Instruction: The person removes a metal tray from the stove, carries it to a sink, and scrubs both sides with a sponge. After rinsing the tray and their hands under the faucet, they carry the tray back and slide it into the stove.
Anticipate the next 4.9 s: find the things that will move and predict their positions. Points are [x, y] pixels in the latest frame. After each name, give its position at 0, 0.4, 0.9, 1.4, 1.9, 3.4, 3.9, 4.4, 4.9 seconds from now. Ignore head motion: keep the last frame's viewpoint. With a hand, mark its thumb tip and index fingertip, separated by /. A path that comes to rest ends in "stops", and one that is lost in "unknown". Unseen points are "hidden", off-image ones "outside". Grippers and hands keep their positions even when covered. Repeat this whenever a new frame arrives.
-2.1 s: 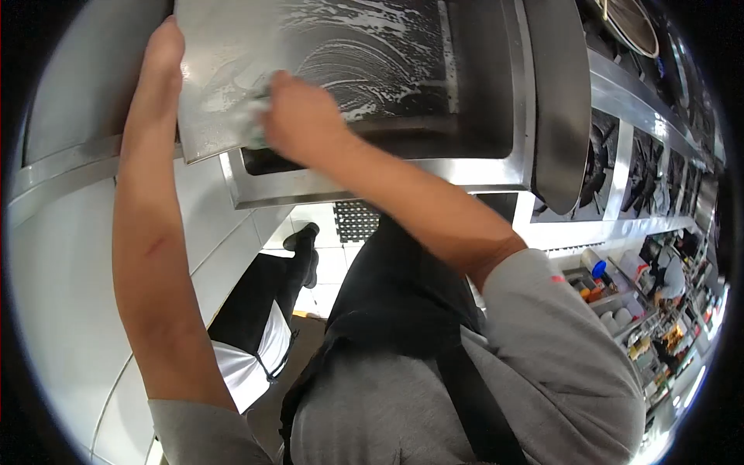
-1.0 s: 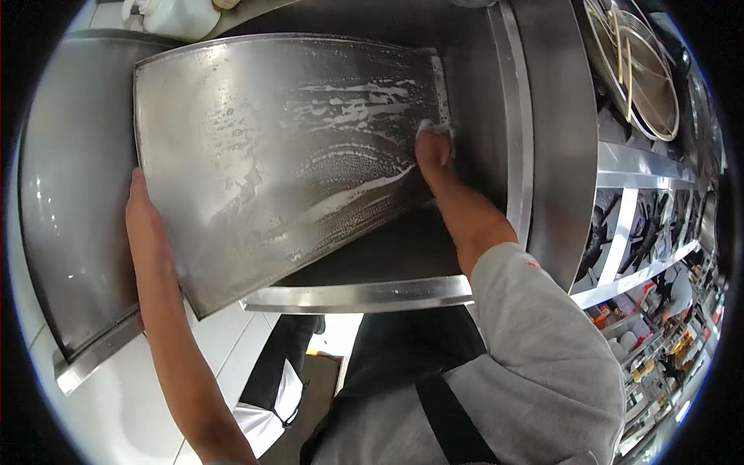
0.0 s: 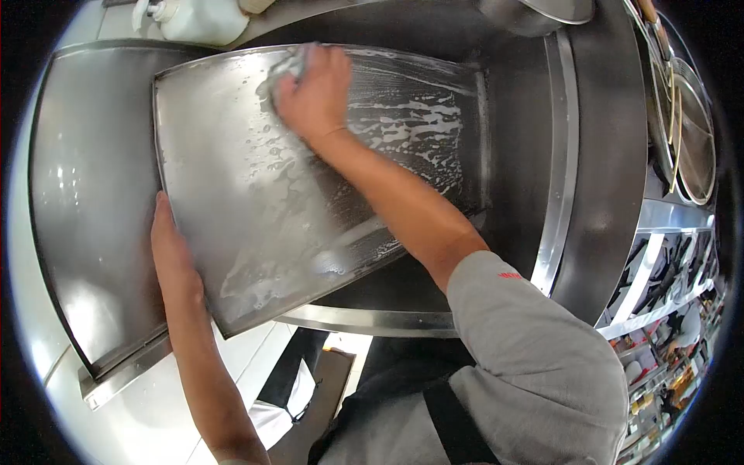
large rectangular metal tray: [314, 169] [291, 184] [309, 188] [310, 200] [307, 212] [307, 204] [310, 192] [318, 181] [300, 194]
green scouring sponge: [291, 70] [301, 70] [368, 120] [348, 154] hidden [423, 190] [351, 106] outside outside
right hand: [299, 76]/[320, 52] [295, 75]/[316, 48] [365, 132]/[381, 110] [350, 165]/[368, 129] [446, 96]/[458, 94] [395, 197]/[418, 191] [332, 136]/[358, 84] outside outside

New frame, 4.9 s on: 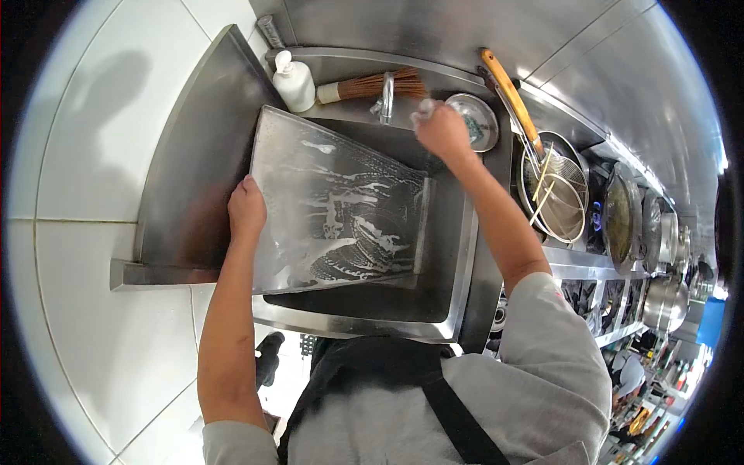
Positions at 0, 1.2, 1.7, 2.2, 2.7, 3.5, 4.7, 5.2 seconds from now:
large rectangular metal tray: [335, 212] [332, 203] [329, 204] [328, 202] [327, 205] [325, 210] [313, 222] [319, 232]
left hand: [247, 176]/[251, 183] [243, 176]/[249, 184] [242, 177]/[250, 183] [242, 176]/[248, 182] [246, 177]/[246, 170] [262, 128]/[261, 109] [289, 313]/[276, 292] [276, 314]/[264, 295]
right hand: [418, 118]/[428, 115] [364, 129]/[364, 133] [383, 127]/[372, 127] [382, 120]/[366, 120] [347, 127]/[330, 129] [377, 133]/[357, 132] [281, 179]/[267, 187] [274, 198]/[263, 209]

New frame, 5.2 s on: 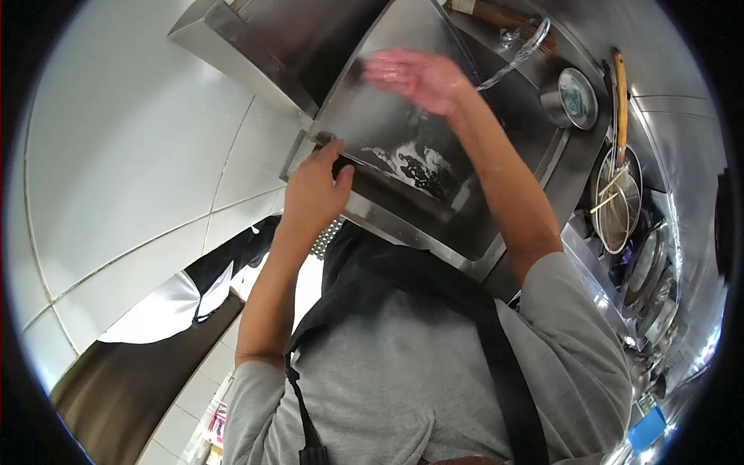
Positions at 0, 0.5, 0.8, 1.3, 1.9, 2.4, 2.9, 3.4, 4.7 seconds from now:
large rectangular metal tray: [405, 119] [407, 108] [403, 109] [400, 112] [401, 111] [401, 111] [401, 111] [401, 111] [421, 100]
left hand: [347, 169]/[341, 144] [334, 162]/[336, 145] [347, 162]/[350, 154] [347, 161]/[354, 167] [393, 181]/[399, 184] [399, 178]/[400, 180] [429, 166]/[431, 176] [478, 76]/[476, 83] [381, 84]/[368, 41]
right hand: [407, 51]/[386, 57] [479, 53]/[465, 51] [396, 84]/[379, 94] [409, 80]/[395, 89] [493, 66]/[481, 64] [481, 94]/[475, 93] [472, 98]/[465, 99] [484, 73]/[475, 75] [495, 62]/[481, 55]

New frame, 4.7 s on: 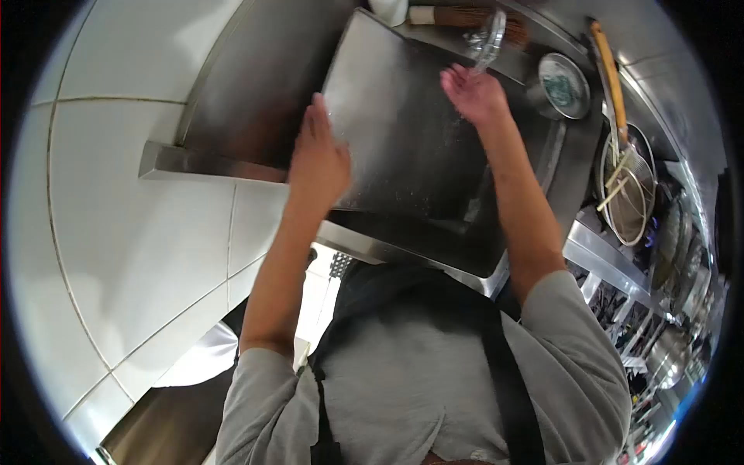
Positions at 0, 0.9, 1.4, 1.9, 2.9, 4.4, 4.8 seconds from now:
large rectangular metal tray: [401, 130] [357, 167] [293, 186] [272, 217] [285, 272] [443, 424] [546, 425]
left hand: [343, 140]/[319, 102] [321, 244]/[310, 266] [237, 365]/[232, 356] [228, 392]/[226, 389] [276, 461]/[266, 459] outside outside
right hand: [464, 72]/[447, 70] [480, 69]/[463, 66] [466, 47]/[469, 38] [480, 81]/[479, 59] [355, 303]/[322, 299] [488, 414]/[448, 399] [529, 410]/[508, 393]

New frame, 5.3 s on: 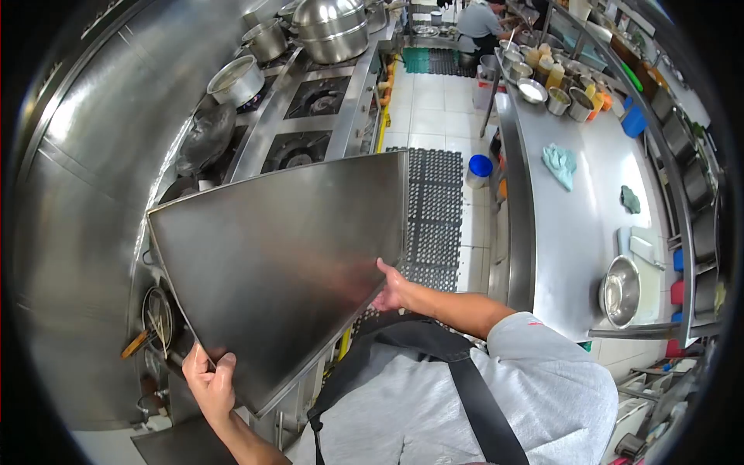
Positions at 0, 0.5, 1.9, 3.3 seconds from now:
large rectangular metal tray: [285, 262] [338, 164] [422, 90] [402, 111]
left hand: [228, 359]/[224, 349] [272, 212]/[270, 203] [388, 142]/[392, 154] [377, 155]/[386, 166]
right hand: [380, 258]/[370, 285] [431, 138]/[427, 141] [454, 71]/[453, 72] [427, 99]/[424, 103]

